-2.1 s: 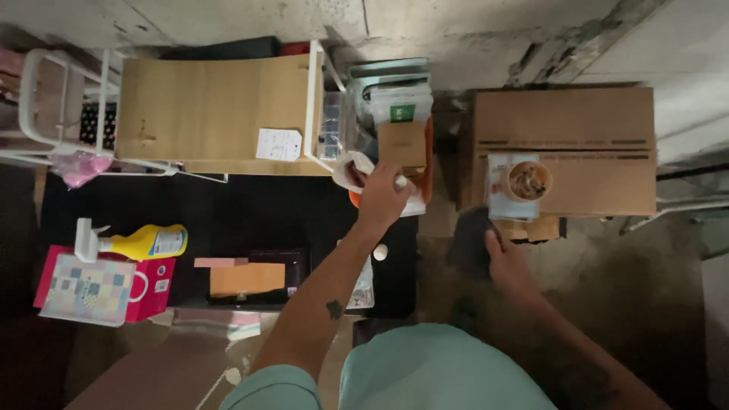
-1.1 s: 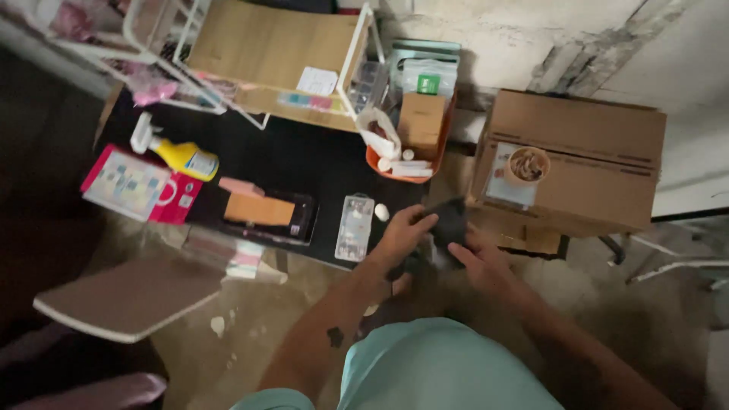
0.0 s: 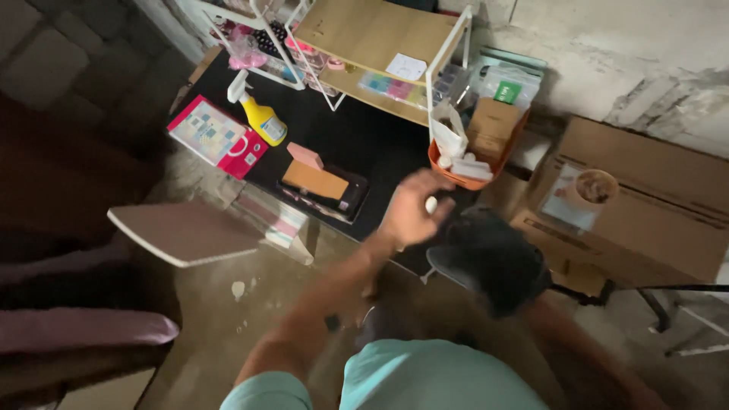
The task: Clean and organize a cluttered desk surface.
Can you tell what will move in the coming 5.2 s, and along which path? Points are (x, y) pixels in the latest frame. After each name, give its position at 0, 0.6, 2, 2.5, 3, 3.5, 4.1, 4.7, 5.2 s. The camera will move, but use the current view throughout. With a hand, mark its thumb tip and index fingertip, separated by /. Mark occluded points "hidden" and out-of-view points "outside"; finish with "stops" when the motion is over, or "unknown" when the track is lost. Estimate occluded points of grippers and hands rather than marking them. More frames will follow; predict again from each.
dark gray cloth: (490, 260) (437, 200) (422, 100) (417, 58) (330, 34) (392, 49) (385, 37) (324, 29) (394, 48)
pink card with white back: (407, 67) (400, 69) hidden hidden hidden hidden outside stops
left hand: (449, 204)/(449, 188) (394, 87)/(410, 57) (305, 34)/(304, 20) (312, 3)/(312, 0) stops
right hand: (487, 224)/(479, 216) (467, 174)/(475, 169) (393, 80)/(417, 57) (400, 64)/(425, 35) (317, 46)/(328, 25) (390, 49)/(411, 26) (371, 36)/(400, 12) (308, 40)/(317, 19) (397, 41)/(424, 27)

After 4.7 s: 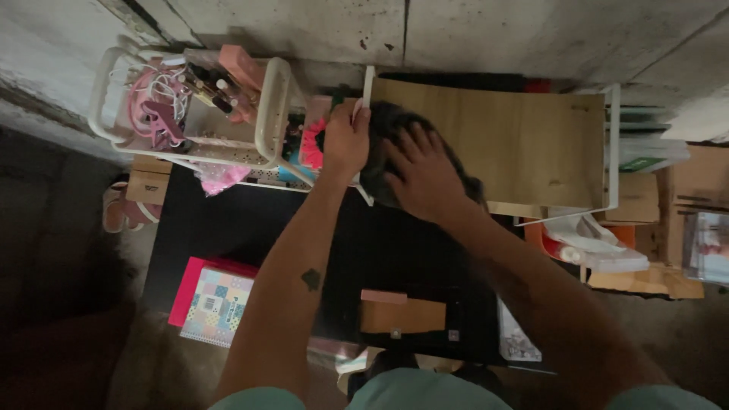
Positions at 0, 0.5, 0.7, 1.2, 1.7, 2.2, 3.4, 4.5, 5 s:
dark gray cloth: (410, 154) (513, 152) (534, 141) (429, 137) (410, 165) (520, 163) (456, 184) (427, 177) (538, 187)
right hand: (389, 175)/(390, 138) (525, 148)/(555, 118) (540, 127)/(574, 102) (410, 124)/(434, 96) (417, 186)/(426, 145) (547, 148)/(580, 123) (442, 214)/(440, 176) (386, 203)/(379, 170) (504, 209)/(539, 167)

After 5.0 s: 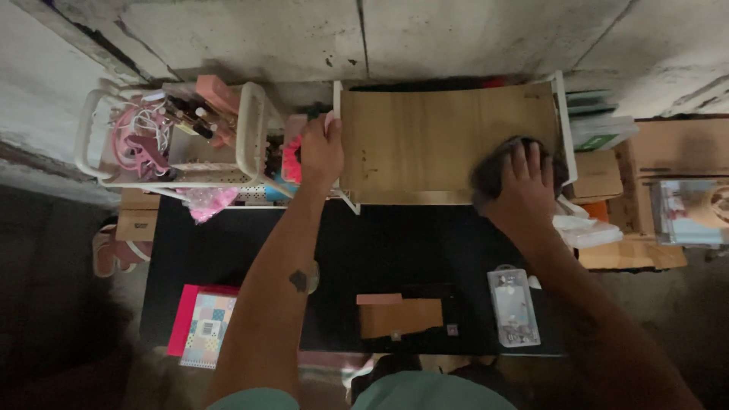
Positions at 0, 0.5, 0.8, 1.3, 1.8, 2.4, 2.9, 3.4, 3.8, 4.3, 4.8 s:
dark gray cloth: (507, 173) (446, 208) (465, 247) (507, 268) (519, 280) (514, 292) (516, 296) (516, 296) (520, 293) (531, 291) (538, 298)
pink card with white back: (330, 120) (381, 133) (412, 141) (464, 155) (519, 160) (528, 170) (533, 169) (529, 171) (528, 169) (542, 167) (529, 153)
left hand: (336, 120)/(334, 118) (333, 117)/(333, 111) (344, 124)/(336, 101) (459, 157)/(462, 136) (507, 160)/(526, 142) (512, 174)/(528, 158) (516, 172)/(528, 161) (519, 176)/(519, 171) (517, 176)/(518, 170) (524, 170)/(523, 166) (511, 170)/(508, 157)
right hand: (479, 198)/(505, 154) (465, 234)/(455, 202) (499, 254)/(494, 235) (539, 262)/(535, 250) (556, 301)/(547, 289) (547, 313)/(537, 302) (543, 311)/(536, 299) (540, 304)/(532, 290) (555, 314)/(546, 300) (566, 307)/(555, 297) (571, 316)/(565, 301)

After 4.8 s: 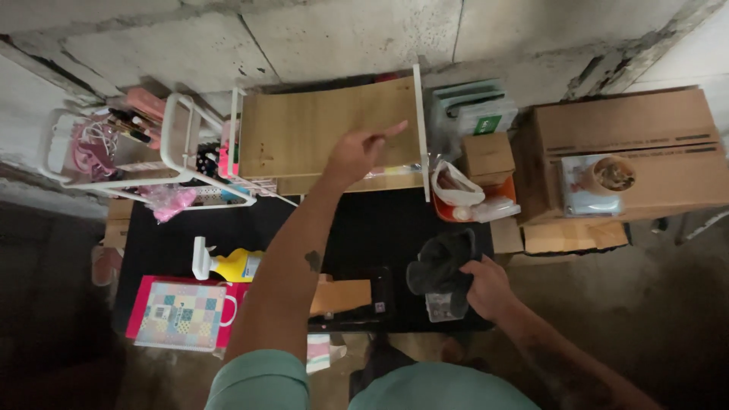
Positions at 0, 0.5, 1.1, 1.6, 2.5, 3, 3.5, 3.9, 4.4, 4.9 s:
dark gray cloth: (441, 266) (428, 265) (431, 266) (414, 240) (401, 307) (390, 300) (410, 260) (504, 310) (524, 288) (506, 336)
pink card with white back: (393, 130) (397, 141) (399, 148) (396, 155) stops
small pale pink box: (325, 277) (325, 277) hidden hidden (328, 272) (371, 265) (404, 243) (440, 219) (452, 243) (439, 255)
left hand: (383, 147)/(383, 136) (385, 149)/(383, 144) (391, 162)/(387, 153) (401, 238)/(400, 230) (306, 295)/(308, 268) (351, 290)/(345, 276) (388, 265)/(418, 259) (445, 274)/(481, 255) (510, 318)/(507, 279) (458, 324)/(447, 300)
right hand: (470, 280)/(464, 267) (454, 277)/(450, 265) (461, 277)/(454, 265) (438, 228)/(429, 218) (427, 313)/(422, 291) (416, 293)/(406, 294) (406, 291)/(404, 269) (499, 345)/(485, 318) (518, 315)/(499, 303) (490, 336)/(485, 321)

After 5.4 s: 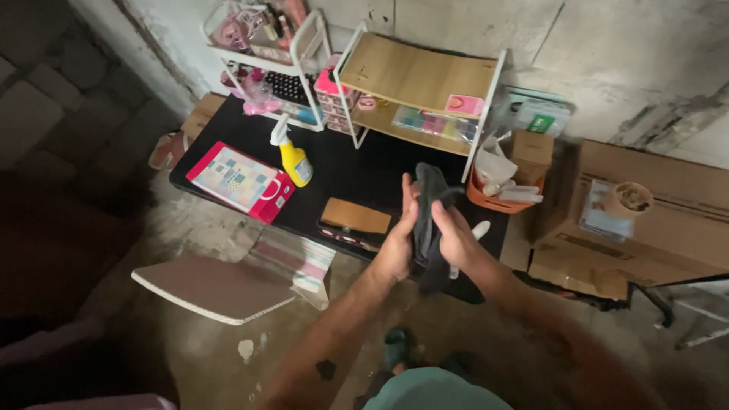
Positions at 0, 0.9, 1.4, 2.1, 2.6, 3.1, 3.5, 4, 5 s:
dark gray cloth: (431, 219) (452, 213) (490, 226) (500, 265) (535, 293) (595, 334) (587, 317) (469, 288) (333, 208)
small pale pink box: (466, 205) (430, 217) (454, 223) (489, 232) (487, 261) (498, 263) (505, 264) (491, 261) (462, 255)
left hand: (410, 200)/(406, 175) (428, 216)/(450, 219) (448, 215)/(461, 209) (501, 244)/(487, 212) (496, 273)/(475, 251) (527, 285)/(503, 257) (513, 278)/(486, 256) (403, 290)/(388, 284) (317, 208)/(319, 200)
right hand: (435, 207)/(417, 195) (445, 213)/(437, 202) (479, 252)/(477, 228) (499, 243)/(489, 249) (542, 270)/(541, 283) (600, 310)/(600, 324) (593, 293)/(589, 305) (487, 288)/(479, 273) (328, 223)/(332, 217)

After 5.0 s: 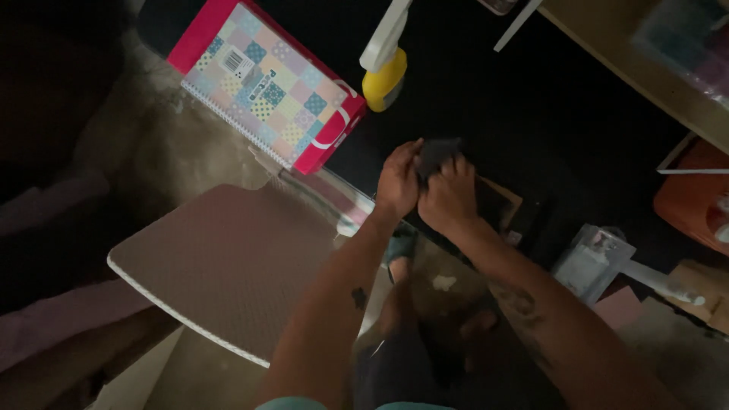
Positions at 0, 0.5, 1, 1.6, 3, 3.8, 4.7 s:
dark gray cloth: (440, 159) (444, 208) (530, 233) (559, 230) (543, 220) (538, 223) (483, 227)
left hand: (415, 157)/(420, 139) (418, 158)/(422, 141) (422, 158)/(423, 140) (482, 248)/(498, 167) (480, 238)/(497, 162) (483, 255)/(497, 165) (493, 221)/(492, 166)
right hand: (425, 185)/(432, 171) (445, 233)/(449, 223) (511, 253)/(523, 247) (525, 247)/(539, 247) (487, 217)/(518, 204) (507, 231)/(539, 221) (452, 246)/(470, 233)

